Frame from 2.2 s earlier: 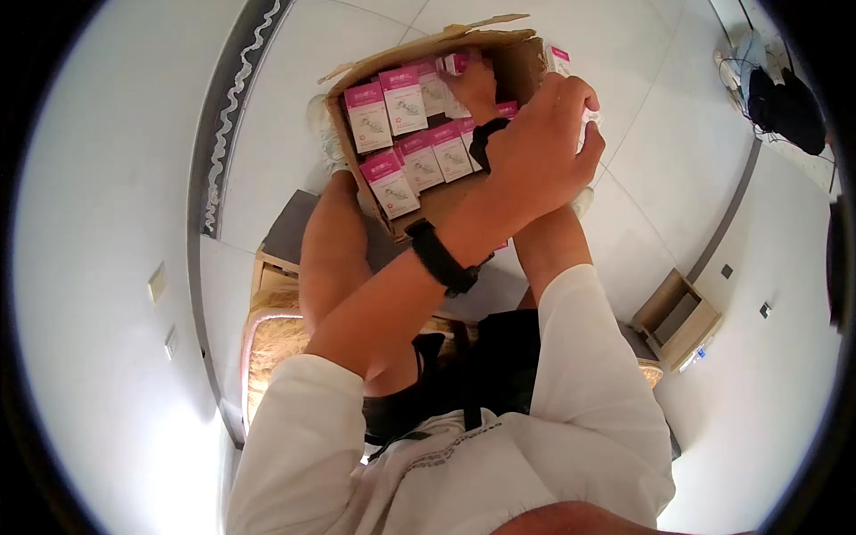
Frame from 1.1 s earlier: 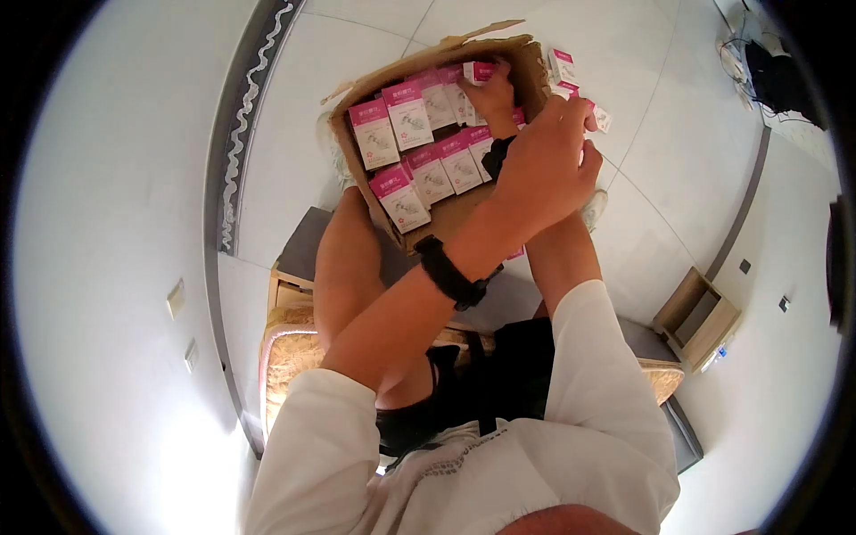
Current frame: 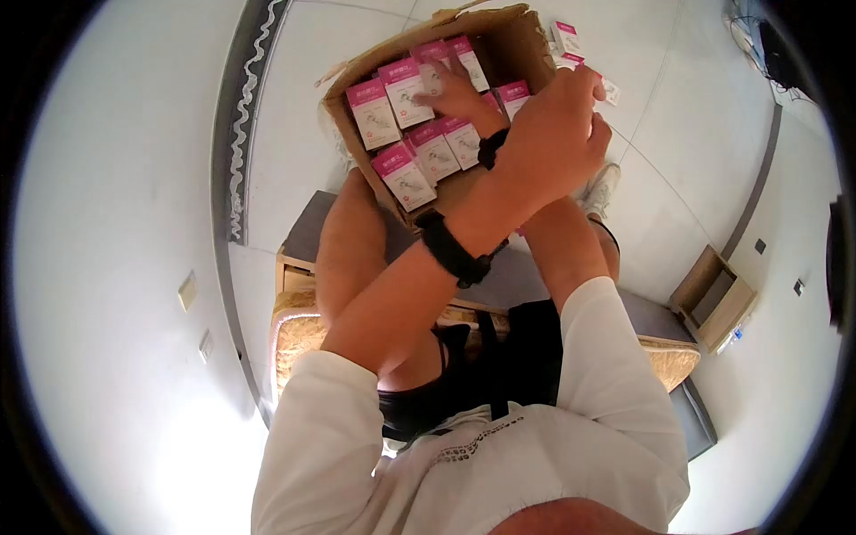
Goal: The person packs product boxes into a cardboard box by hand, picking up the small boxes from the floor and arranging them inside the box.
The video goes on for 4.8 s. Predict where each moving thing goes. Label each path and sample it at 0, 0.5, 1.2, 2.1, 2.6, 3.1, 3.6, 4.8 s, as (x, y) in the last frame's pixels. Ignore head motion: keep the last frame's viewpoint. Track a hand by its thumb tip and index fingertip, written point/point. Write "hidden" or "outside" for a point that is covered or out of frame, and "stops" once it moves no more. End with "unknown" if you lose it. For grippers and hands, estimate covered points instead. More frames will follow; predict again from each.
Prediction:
pink and white product box: (405, 91) (400, 90) (448, 73) (467, 66) stops
pink and white product box: (373, 114) (373, 114) (373, 114) (373, 114) (374, 113) (455, 129) (461, 134) hidden
left hand: (594, 123)/(594, 99) (592, 116)/(588, 93) (595, 121)/(590, 99) (600, 123)/(593, 99) (602, 121)/(595, 100) (622, 165)/(617, 141) (618, 191)/(621, 171) (406, 181)/(404, 151)
right hand: (415, 101)/(428, 54) (386, 101)/(407, 54) (450, 56)/(456, 47) (400, 87)/(411, 70) (361, 111)/(378, 85) (453, 113)/(449, 87) (410, 160)/(416, 122) (472, 135)/(469, 100)

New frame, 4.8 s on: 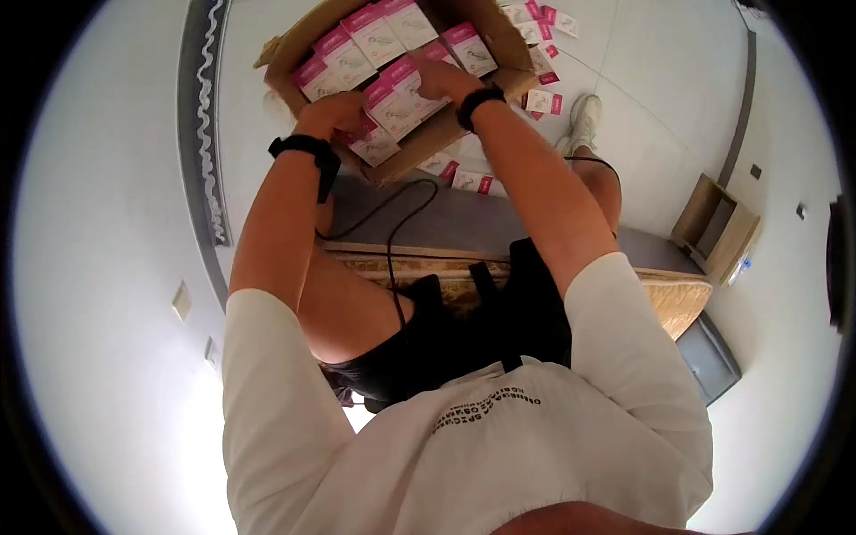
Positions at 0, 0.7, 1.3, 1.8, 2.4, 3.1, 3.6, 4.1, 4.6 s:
open brown cardboard box: (399, 74) (397, 70) (402, 60) (446, 69) (418, 56) (389, 64) (387, 65) stops
pink and white product box: hidden (555, 140) (506, 120) (598, 96) (540, 55) (524, 46) (480, 43) (457, 44) (465, 57)
left hand: (363, 139)/(357, 112) (446, 64)/(445, 44) (468, 56)/(457, 25) (496, 65)/(482, 31) (488, 9)/outside (527, 89)/(506, 39) (482, 157)/(482, 124) (472, 162)/(471, 120) (471, 149)/(469, 126)
right hand: (423, 82)/(414, 49) (597, 102)/(593, 89) (507, 141)/(513, 129) (596, 98)/(589, 86) (559, 86)/(536, 25) (501, 32)/(517, 5) (446, 30)/outside (435, 39)/(429, 14) (451, 40)/(455, 18)

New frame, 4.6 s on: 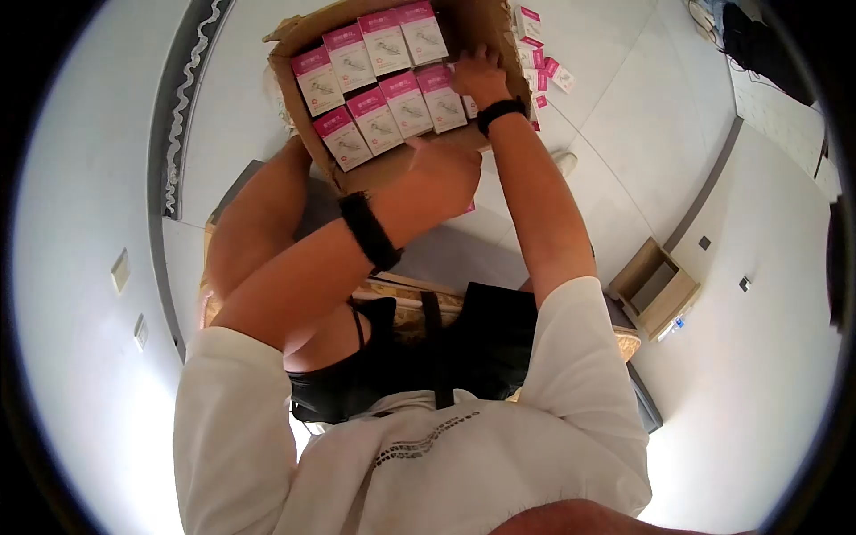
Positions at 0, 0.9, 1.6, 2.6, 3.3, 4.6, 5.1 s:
open brown cardboard box: (395, 88) (401, 77) (397, 79) (434, 86) (438, 83) (446, 84) (449, 83)
bunch of pink and white product boxes: hidden hidden hidden (511, 145) (482, 181) (460, 190) (484, 169)
left hand: (455, 188)/(458, 164) (438, 210)/(451, 163) (408, 192)/(430, 155) (446, 160)/(471, 132) (460, 155)/(462, 137) (454, 173)/(469, 146) (461, 173)/(473, 147)
right hand: (458, 70)/(469, 50) (406, 19)/(415, 24) (398, 26)/(416, 23) (506, 136)/(508, 144) (477, 164)/(502, 179) (478, 186)/(466, 192) (489, 150)/(505, 166)

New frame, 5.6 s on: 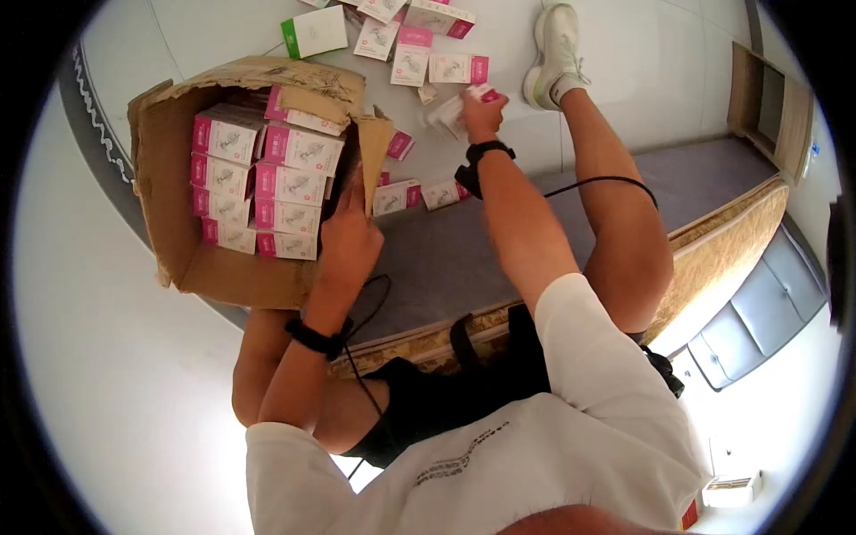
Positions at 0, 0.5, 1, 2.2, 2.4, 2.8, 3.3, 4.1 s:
open brown cardboard box: (257, 181) (259, 180) (261, 179) (197, 271) (185, 293) (201, 272) (213, 257) (193, 269)
bunch of pink and white product boxes: (463, 108) (454, 77) (454, 80) (564, 16) (260, 176) (207, 239) (228, 229) (218, 229)
left hand: (365, 215)/(356, 177) (360, 225)/(354, 173) (356, 229)/(347, 167) (284, 262)/(278, 221) (248, 312)/(245, 279) (261, 307)/(260, 289) (260, 270)/(247, 233) (241, 282)/(226, 265)
right hand: (458, 91)/(493, 96) (471, 51)/(497, 79) (467, 51)/(503, 67) outside (223, 164)/(215, 103) (220, 222)/(203, 201) (265, 227)/(251, 198) (259, 220)/(247, 185)

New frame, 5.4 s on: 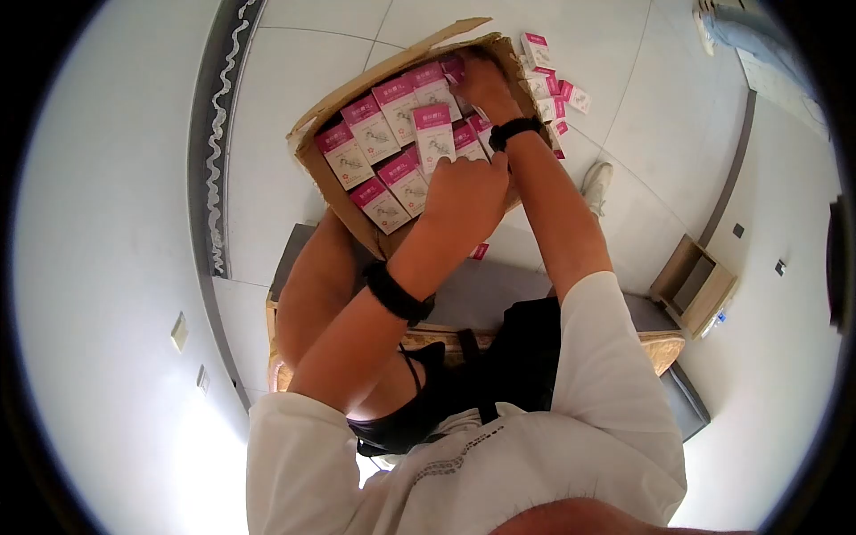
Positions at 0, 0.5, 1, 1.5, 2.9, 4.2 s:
bunch of pink and white product boxes: (457, 78) (472, 96) (468, 80) (456, 76) hidden hidden
right hand: (445, 82)/(452, 57) (466, 109)/(489, 65) (452, 82)/(479, 61) (456, 86)/(461, 57) (429, 69)/(434, 49) (438, 63)/(441, 52)

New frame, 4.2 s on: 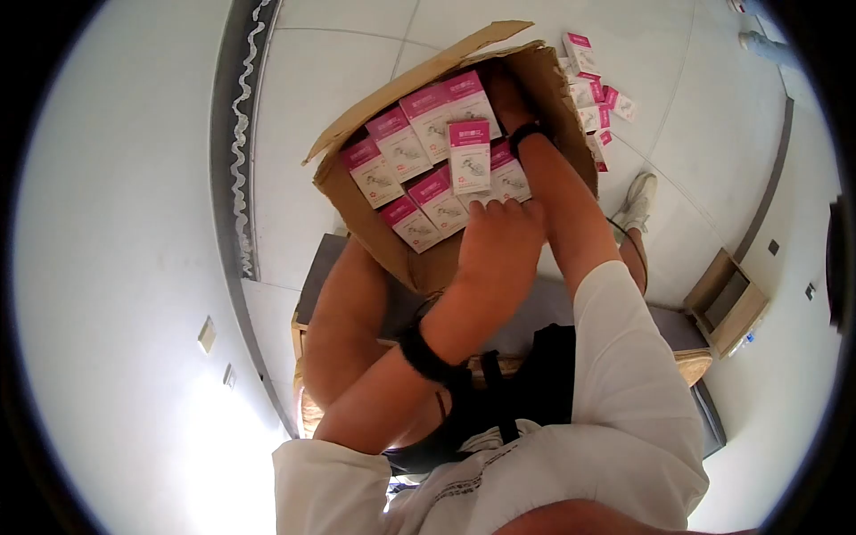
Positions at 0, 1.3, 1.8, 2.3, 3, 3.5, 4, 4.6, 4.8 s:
open brown cardboard box: (452, 163) (452, 165) (453, 159) (451, 161) (463, 157) (464, 164) (478, 173) (497, 185) (505, 164)
bunch of pink and white product boxes: hidden hidden hidden hidden (492, 71) (492, 84) stops
pink and white product box: (469, 156) (469, 156) (469, 156) (472, 152) (434, 116) (427, 122) hidden hidden hidden
left hand: (518, 237)/(520, 215) (516, 240)/(515, 224) (521, 237)/(523, 220) (470, 194)/(459, 175) (454, 132)/(443, 95) (487, 147)/(435, 103) unknown
right hand: (474, 68)/(476, 54) (472, 77)/(487, 67) (463, 72)/(472, 55) (477, 81)/(480, 69) (512, 107)/(528, 73) (511, 125)/(512, 119) unknown

